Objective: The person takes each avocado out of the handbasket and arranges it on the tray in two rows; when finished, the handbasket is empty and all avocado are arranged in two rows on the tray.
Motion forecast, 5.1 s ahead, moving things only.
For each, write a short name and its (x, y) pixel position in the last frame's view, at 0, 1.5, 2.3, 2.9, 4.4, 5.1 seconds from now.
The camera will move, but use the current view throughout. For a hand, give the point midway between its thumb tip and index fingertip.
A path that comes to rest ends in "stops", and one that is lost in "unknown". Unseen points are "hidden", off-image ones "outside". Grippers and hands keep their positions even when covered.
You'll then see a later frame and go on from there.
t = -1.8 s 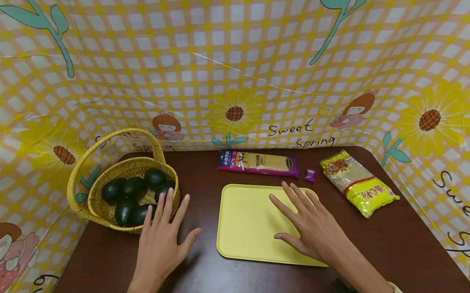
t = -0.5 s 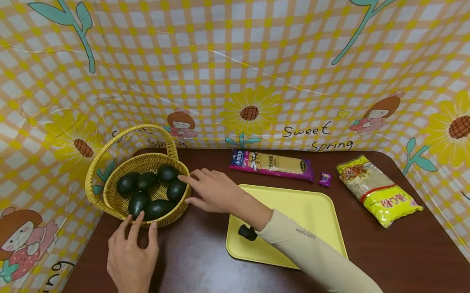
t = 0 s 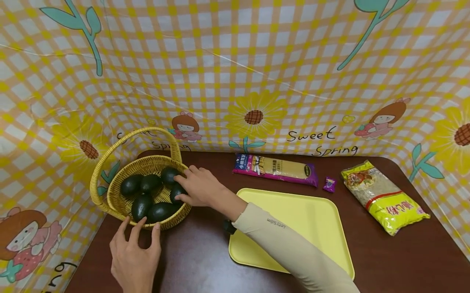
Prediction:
dark green avocado: (177, 194) (174, 195) (174, 193) (173, 188) (219, 201) (233, 201)
right hand: (189, 187) (185, 194) (186, 191) (186, 188) (228, 201) (243, 201)

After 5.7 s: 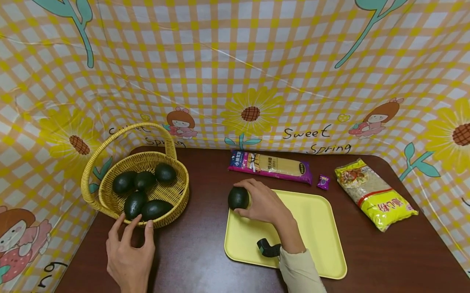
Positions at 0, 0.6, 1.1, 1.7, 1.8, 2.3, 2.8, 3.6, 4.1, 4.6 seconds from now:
right hand: (247, 198) (247, 197) (244, 196) (231, 192) (228, 191) (213, 190) (195, 192) (174, 202) (169, 206) (168, 208)

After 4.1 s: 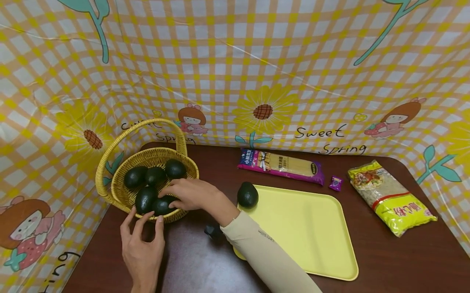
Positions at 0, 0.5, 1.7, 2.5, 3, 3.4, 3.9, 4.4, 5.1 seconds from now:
dark green avocado: (165, 205) (165, 206) (167, 209) (173, 212) (176, 215) (177, 208) (188, 194) (208, 186) (246, 179)
yellow wicker handbasket: (154, 185) (155, 185) (163, 187) (170, 188) (176, 189) stops
left hand: (171, 214) (173, 215) (181, 218) (188, 220) (195, 223) (197, 224) (195, 223) stops
right hand: (179, 202) (178, 205) (177, 209) (184, 214) (190, 217) (191, 209) (200, 196) (218, 188) (255, 179)

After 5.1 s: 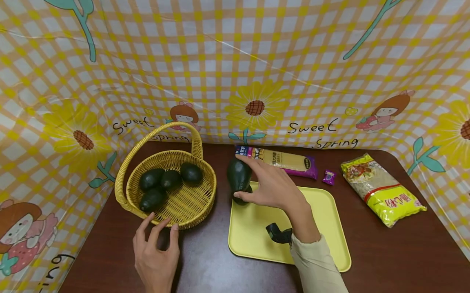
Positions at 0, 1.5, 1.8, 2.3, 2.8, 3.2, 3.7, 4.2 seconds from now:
dark green avocado: (239, 176) (264, 188) stops
right hand: (248, 176) (273, 187) (272, 189) (272, 189) (273, 189) (269, 185) (248, 183) (221, 184)

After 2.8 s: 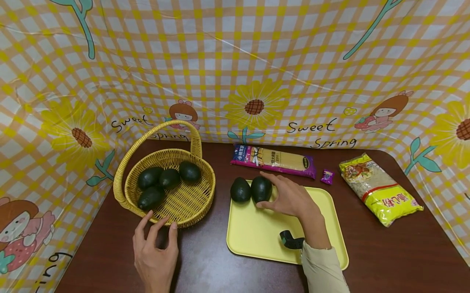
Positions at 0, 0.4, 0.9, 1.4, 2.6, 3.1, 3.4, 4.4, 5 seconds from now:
right hand: (271, 188) (268, 184) (247, 182) (220, 183) (198, 173) (196, 171) (196, 172) (199, 178) (199, 177)

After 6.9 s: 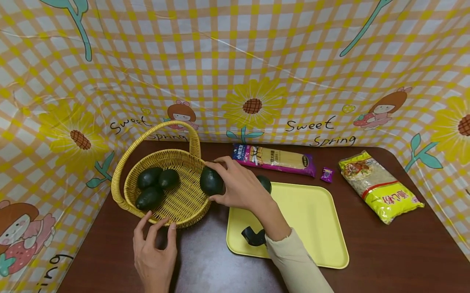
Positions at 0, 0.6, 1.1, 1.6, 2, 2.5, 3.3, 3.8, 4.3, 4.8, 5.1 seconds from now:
dark green avocado: (211, 181) (235, 182) (253, 181) (269, 180) (282, 182) (286, 185) (282, 192) (286, 191) (295, 187) stops
right hand: (220, 180) (240, 181) (257, 181) (273, 179) (285, 181) (291, 185) (289, 192) (288, 191) (284, 186) (254, 180) (231, 181)

